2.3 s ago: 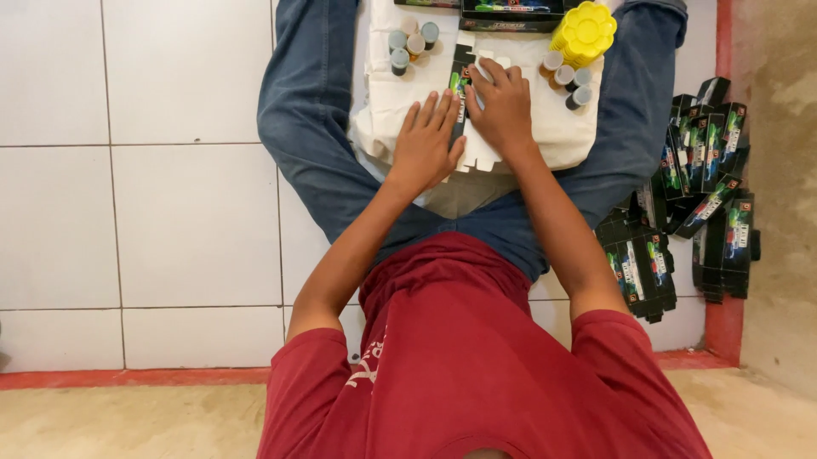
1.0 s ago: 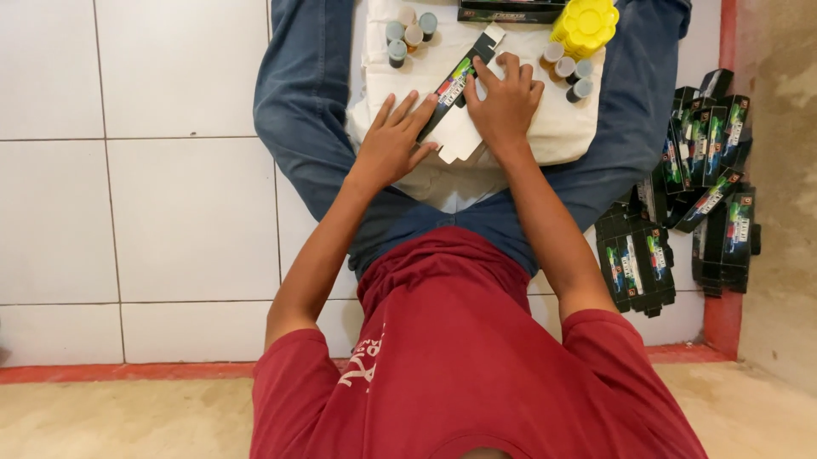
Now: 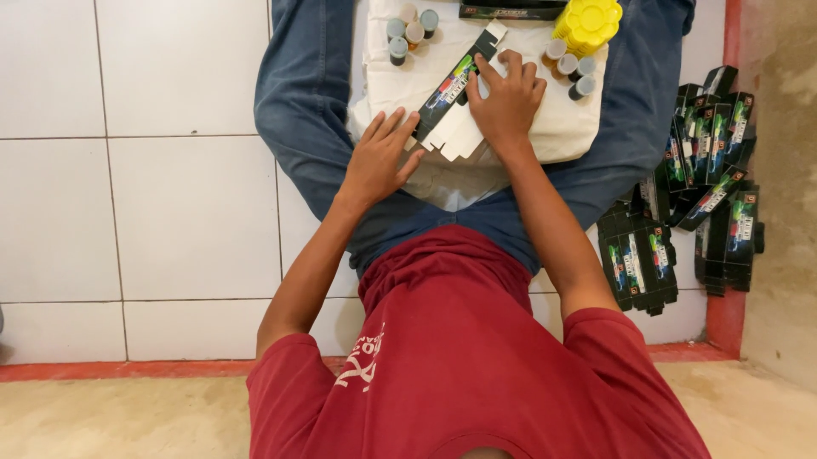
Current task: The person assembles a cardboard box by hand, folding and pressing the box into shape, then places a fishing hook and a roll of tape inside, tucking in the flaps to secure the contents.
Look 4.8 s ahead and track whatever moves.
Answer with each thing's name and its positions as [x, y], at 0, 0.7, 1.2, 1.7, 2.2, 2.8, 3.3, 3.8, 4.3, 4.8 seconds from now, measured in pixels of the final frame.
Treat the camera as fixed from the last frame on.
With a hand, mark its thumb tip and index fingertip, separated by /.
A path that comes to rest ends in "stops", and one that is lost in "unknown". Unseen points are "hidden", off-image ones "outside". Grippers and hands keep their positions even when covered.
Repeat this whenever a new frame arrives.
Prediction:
left hand: [420, 150]/[415, 113] [433, 107]/[435, 76] [430, 95]/[435, 83] [445, 106]/[426, 64] [452, 105]/[458, 94] [463, 116]/[469, 95] [444, 124]/[444, 97] [457, 85]/[461, 48] [462, 85]/[466, 52] [460, 99]/[461, 64]
right hand: [475, 73]/[480, 57] [487, 74]/[497, 35] [484, 79]/[486, 62] [486, 75]/[488, 59] [485, 75]/[481, 61] [484, 76]/[485, 62] [469, 86]/[469, 72] [465, 89]/[463, 69] [470, 87]/[466, 70] [471, 84]/[468, 70]

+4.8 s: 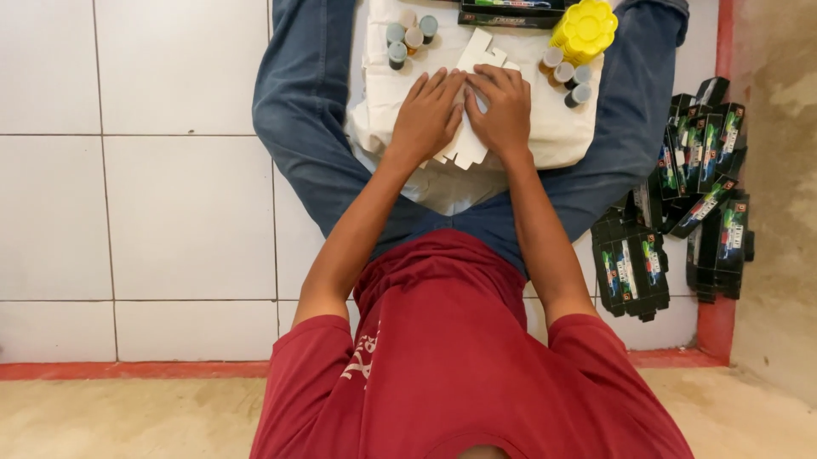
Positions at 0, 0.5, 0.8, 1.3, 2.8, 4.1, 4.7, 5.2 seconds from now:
left hand: [458, 106]/[460, 72] [460, 113]/[455, 76] [462, 115]/[455, 77] [462, 131]/[451, 91] [441, 147]/[424, 109] [425, 153]/[423, 114] [441, 149]/[436, 106] [453, 135]/[453, 97]
right hand: [469, 92]/[466, 78] [469, 91]/[466, 77] [471, 90]/[467, 78] [471, 89]/[468, 77] [469, 92]/[470, 74] [471, 93]/[473, 74] [484, 96]/[478, 77] [487, 91]/[482, 73]

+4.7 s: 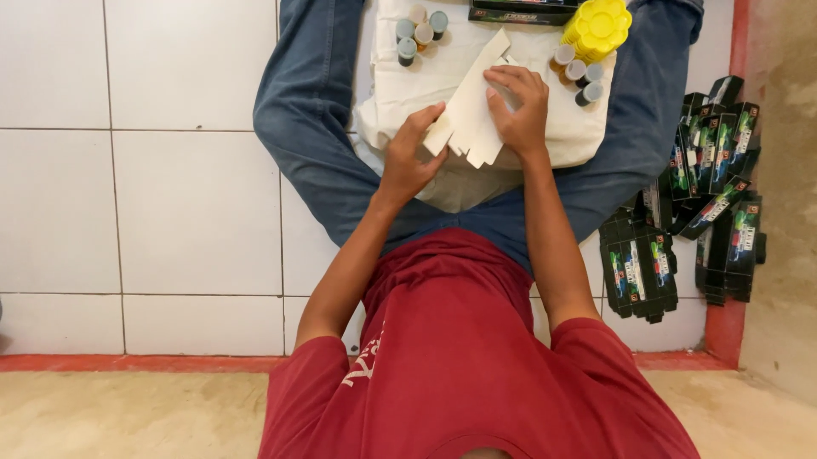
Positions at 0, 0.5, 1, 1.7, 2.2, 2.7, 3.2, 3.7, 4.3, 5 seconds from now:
left hand: [447, 149]/[442, 106] [459, 135]/[459, 97] [446, 137]/[461, 132] [443, 121]/[434, 99] [451, 119]/[449, 99] [453, 116]/[451, 106] [458, 115]/[450, 92] [452, 122]/[444, 92] [448, 113]/[446, 84] [451, 117]/[448, 91]
right hand: [490, 95]/[484, 76] [494, 91]/[489, 72] [492, 98]/[495, 78] [475, 92]/[481, 76] [473, 89]/[480, 73] [471, 104]/[459, 97] [464, 111]/[461, 101] [465, 101]/[460, 87] stops

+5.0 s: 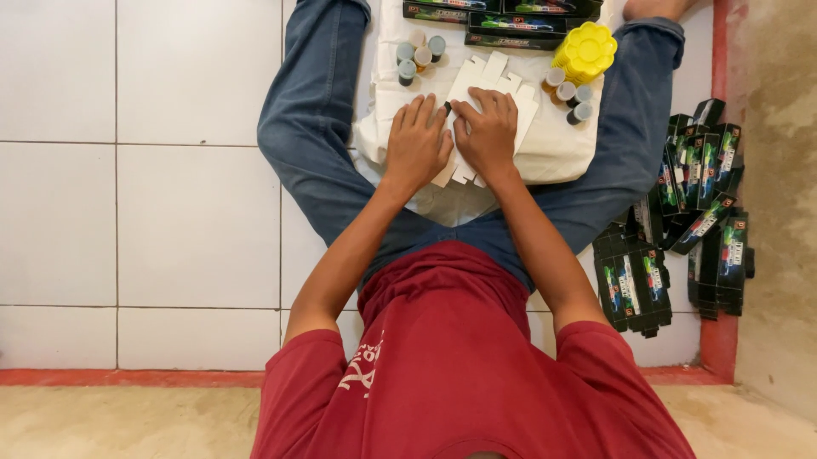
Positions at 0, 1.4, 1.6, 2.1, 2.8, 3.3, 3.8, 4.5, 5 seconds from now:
left hand: [448, 131]/[444, 107] [452, 123]/[446, 106] [451, 123]/[447, 106] [450, 115]/[442, 108] [432, 106]/[434, 88] [446, 115]/[435, 104] [451, 113]/[444, 101] [455, 113]/[451, 109] [444, 112]/[442, 107]
right hand: [462, 114]/[453, 105] [462, 115]/[452, 104] [461, 116]/[453, 105] [462, 115]/[454, 104] [467, 114]/[479, 77] [471, 113]/[481, 77] [471, 110]/[479, 80] [460, 115]/[462, 98] [459, 114]/[461, 100]

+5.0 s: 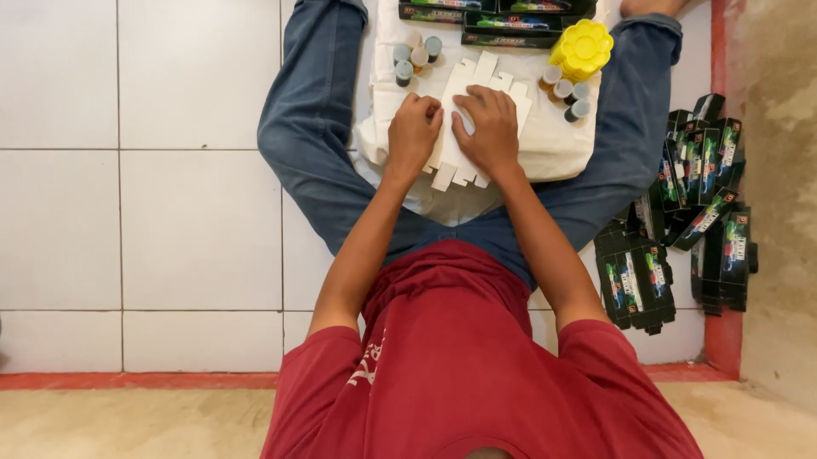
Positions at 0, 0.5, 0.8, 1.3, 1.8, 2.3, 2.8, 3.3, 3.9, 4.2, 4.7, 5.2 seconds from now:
black printed cardboard box with white inside: [468, 122] [470, 122] [470, 121] [471, 120] [471, 121] [471, 121] [471, 122] [472, 122] [475, 141] [471, 135] [467, 121] [473, 123]
left hand: [440, 112]/[438, 108] [445, 125]/[441, 102] [444, 133]/[439, 108] [445, 144]/[438, 116] [443, 139]/[436, 109] [446, 139]/[438, 113] [445, 145]/[436, 120] [453, 111]/[448, 99] [473, 99]/[472, 80] [462, 97]/[462, 69] [442, 91]/[436, 64] [455, 98]/[448, 63]
right hand: [455, 114]/[457, 101] [457, 115]/[458, 102] [457, 115]/[458, 100] [458, 114]/[459, 98] [456, 115]/[458, 99] [457, 115]/[459, 99] [457, 115]/[458, 98] [464, 113]/[461, 101] [486, 99]/[479, 86] [477, 100]/[474, 77] [501, 88]/[519, 62] [494, 83]/[487, 71]

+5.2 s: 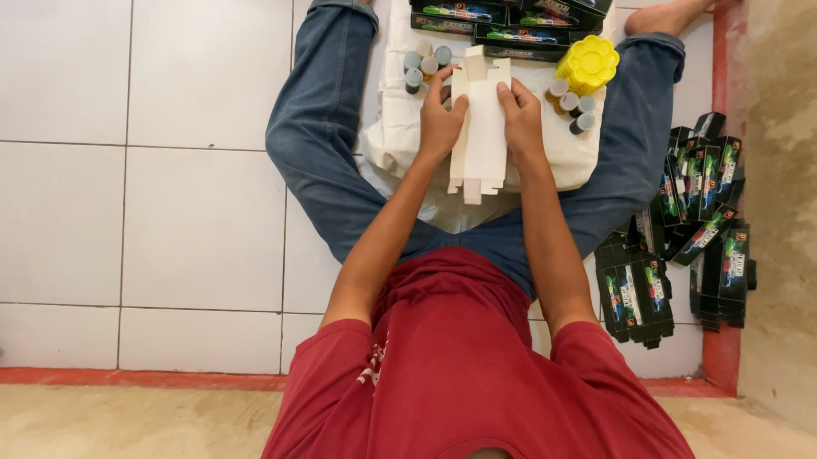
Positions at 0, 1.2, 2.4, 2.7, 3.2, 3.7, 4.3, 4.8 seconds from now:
black printed cardboard box with white inside: [480, 128] [483, 135] [477, 138] [476, 139] [475, 141] [474, 144] [479, 146] [488, 148]
left hand: [463, 103]/[457, 67] [459, 90]/[481, 78] [469, 90]/[478, 78] [473, 91]/[478, 77] [472, 91]/[477, 80] [477, 90]/[476, 87] [467, 98]/[469, 74] [474, 105]/[474, 81]
right hand: [502, 89]/[495, 77] [496, 98]/[498, 63] [498, 88]/[486, 84] [494, 91]/[484, 86] [489, 94]/[481, 86] [483, 97]/[485, 91] [487, 99]/[489, 93] [487, 104]/[488, 96]

